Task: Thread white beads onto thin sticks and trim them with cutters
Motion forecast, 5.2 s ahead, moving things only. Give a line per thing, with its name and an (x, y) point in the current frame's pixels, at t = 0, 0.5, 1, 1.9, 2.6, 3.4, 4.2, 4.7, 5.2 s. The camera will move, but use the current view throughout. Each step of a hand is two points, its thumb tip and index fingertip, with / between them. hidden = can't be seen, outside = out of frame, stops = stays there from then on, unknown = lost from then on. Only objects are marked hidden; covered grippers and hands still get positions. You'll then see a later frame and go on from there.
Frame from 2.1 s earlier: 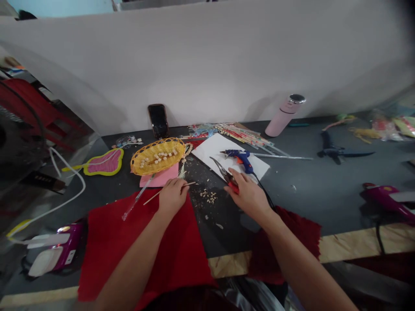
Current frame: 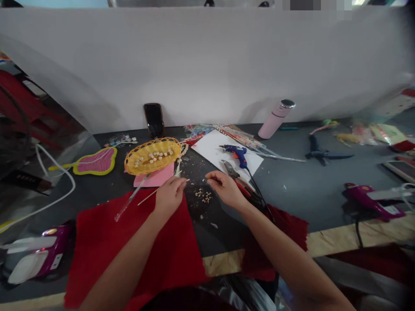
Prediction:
thin wooden stick: (185, 181) (185, 204) (182, 202) (185, 206) (184, 207) (194, 198) stops
left hand: (185, 184)/(189, 181) (194, 190)/(194, 186) (191, 187)/(190, 185) (195, 194)/(194, 196) (194, 194)/(195, 195) (197, 198)/(197, 198) (196, 198)/(195, 201) stops
right hand: (210, 179)/(206, 178) (214, 180)/(209, 180) (208, 180)/(202, 177) (201, 192)/(196, 191) (201, 192)/(198, 192) (201, 195)/(198, 196) stops

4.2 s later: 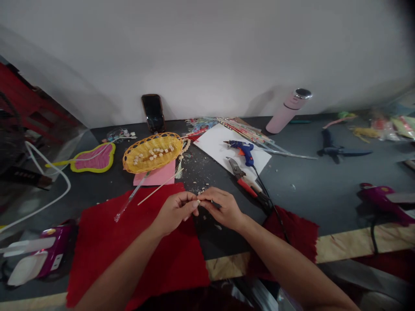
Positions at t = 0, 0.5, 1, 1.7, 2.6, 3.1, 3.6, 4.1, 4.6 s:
red-handled cutters: (244, 181) (244, 181) (244, 181) (244, 181) (241, 179) (233, 179) (224, 180) (215, 183) (213, 185)
thin wooden stick: (196, 202) (196, 200) (196, 200) (189, 193) (186, 190) (186, 187) (191, 163) (191, 165) (192, 170)
left hand: (198, 202)/(197, 204) (198, 201)/(197, 202) (198, 201)/(197, 204) (191, 193)/(191, 197) (189, 190)/(189, 193) (189, 186)/(189, 189) (192, 166)/(192, 166) (192, 167)/(192, 168) (194, 170)/(195, 170)
right hand: (202, 203)/(197, 200) (202, 201)/(197, 199) (202, 201)/(198, 199) (207, 192)/(201, 192) (243, 186)/(245, 182) unknown

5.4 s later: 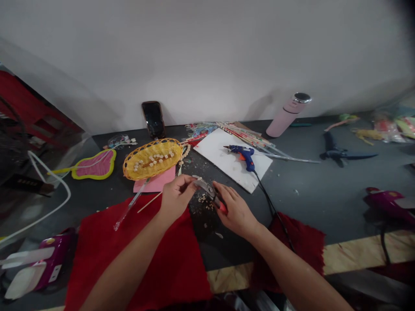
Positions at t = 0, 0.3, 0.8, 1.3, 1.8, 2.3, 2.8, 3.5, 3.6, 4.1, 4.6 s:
red-handled cutters: (214, 196) (216, 197) (215, 198) (217, 192) (217, 195) (218, 192) (217, 195) (219, 195) (218, 196) (218, 194) (225, 184)
thin wooden stick: (196, 181) (196, 181) (196, 183) (198, 178) (199, 180) (198, 180) (198, 181) (199, 180) (198, 181) (202, 190) (189, 180)
left hand: (196, 182)/(197, 183) (196, 183)/(198, 185) (197, 184)/(195, 191) (198, 182)/(197, 181) (195, 183)/(191, 189) (197, 184)/(196, 185) (196, 186)/(193, 190) (196, 186)/(195, 191) (196, 187)/(193, 192) (202, 192)/(199, 197) (193, 186)/(191, 186)
right hand: (220, 206)/(213, 183) (224, 209)/(212, 188) (222, 209)/(211, 186) (224, 204)/(214, 183) (224, 206)/(213, 184) (225, 203)/(215, 183) (224, 206)/(213, 185) (224, 204)/(213, 182) (224, 205)/(213, 183) (225, 204)/(216, 185) (226, 190)/(228, 178)

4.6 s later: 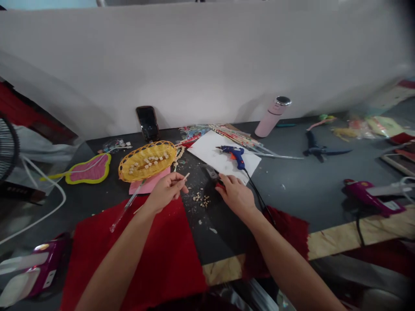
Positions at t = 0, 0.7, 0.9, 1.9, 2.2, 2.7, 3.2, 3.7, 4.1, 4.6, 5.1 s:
thin wooden stick: (184, 179) (163, 205) (164, 205) (165, 204) (164, 204) (173, 202) (188, 212) (191, 208) stops
left hand: (187, 183)/(186, 184) (169, 197)/(171, 196) (170, 197)/(171, 197) (170, 196)/(172, 197) (170, 196)/(171, 196) (178, 201)/(181, 190) (195, 206)/(198, 199) (194, 208)/(197, 205) (193, 209)/(194, 212) (192, 208)/(194, 211) (192, 209)/(194, 215)
right hand: (220, 187)/(221, 176) (191, 152)/(186, 150) (188, 148)/(186, 147) (186, 147)/(186, 145) (189, 147)/(187, 145) (203, 188)/(203, 188) (201, 199)/(199, 198) (198, 202)/(196, 201) (195, 208)/(194, 208) (197, 206)/(195, 210) (197, 210)/(191, 205)

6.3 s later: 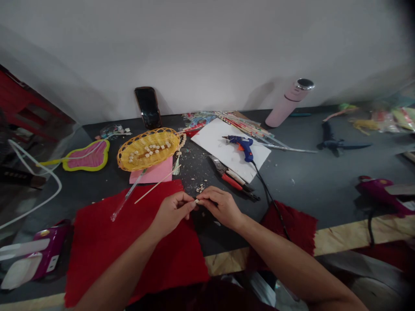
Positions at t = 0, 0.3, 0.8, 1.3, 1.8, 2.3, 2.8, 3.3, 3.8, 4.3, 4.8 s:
thin wooden stick: (195, 202) (194, 202) (194, 201) (194, 201) (193, 200) (191, 198) (188, 194) (177, 188) (179, 189) (182, 190) (183, 189)
left hand: (195, 203)/(194, 205) (196, 203)/(194, 206) (195, 203)/(195, 204) (195, 203)/(195, 205) (194, 201)/(193, 204) (191, 198)/(191, 201) (190, 195)/(188, 198) (179, 188)/(176, 193) (181, 187)/(179, 193) (184, 188)/(184, 193) (184, 188)/(186, 191)
right hand: (200, 202)/(195, 200) (200, 201)/(196, 202) (200, 201)/(196, 201) (200, 201)/(196, 202) (200, 201)/(195, 201) (210, 189)/(205, 188) (214, 182)/(207, 178) (210, 180)/(206, 182) (194, 185)/(191, 189) (191, 189)/(187, 191) (190, 188)/(186, 190)

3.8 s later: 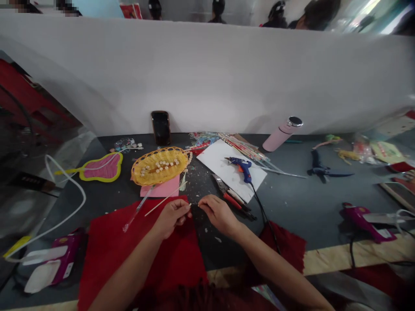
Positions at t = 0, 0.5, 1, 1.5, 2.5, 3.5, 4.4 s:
left hand: (191, 205)/(188, 210) (193, 206)/(192, 210) (193, 206)/(194, 209) (193, 207)/(194, 210) (194, 210)/(194, 216) stops

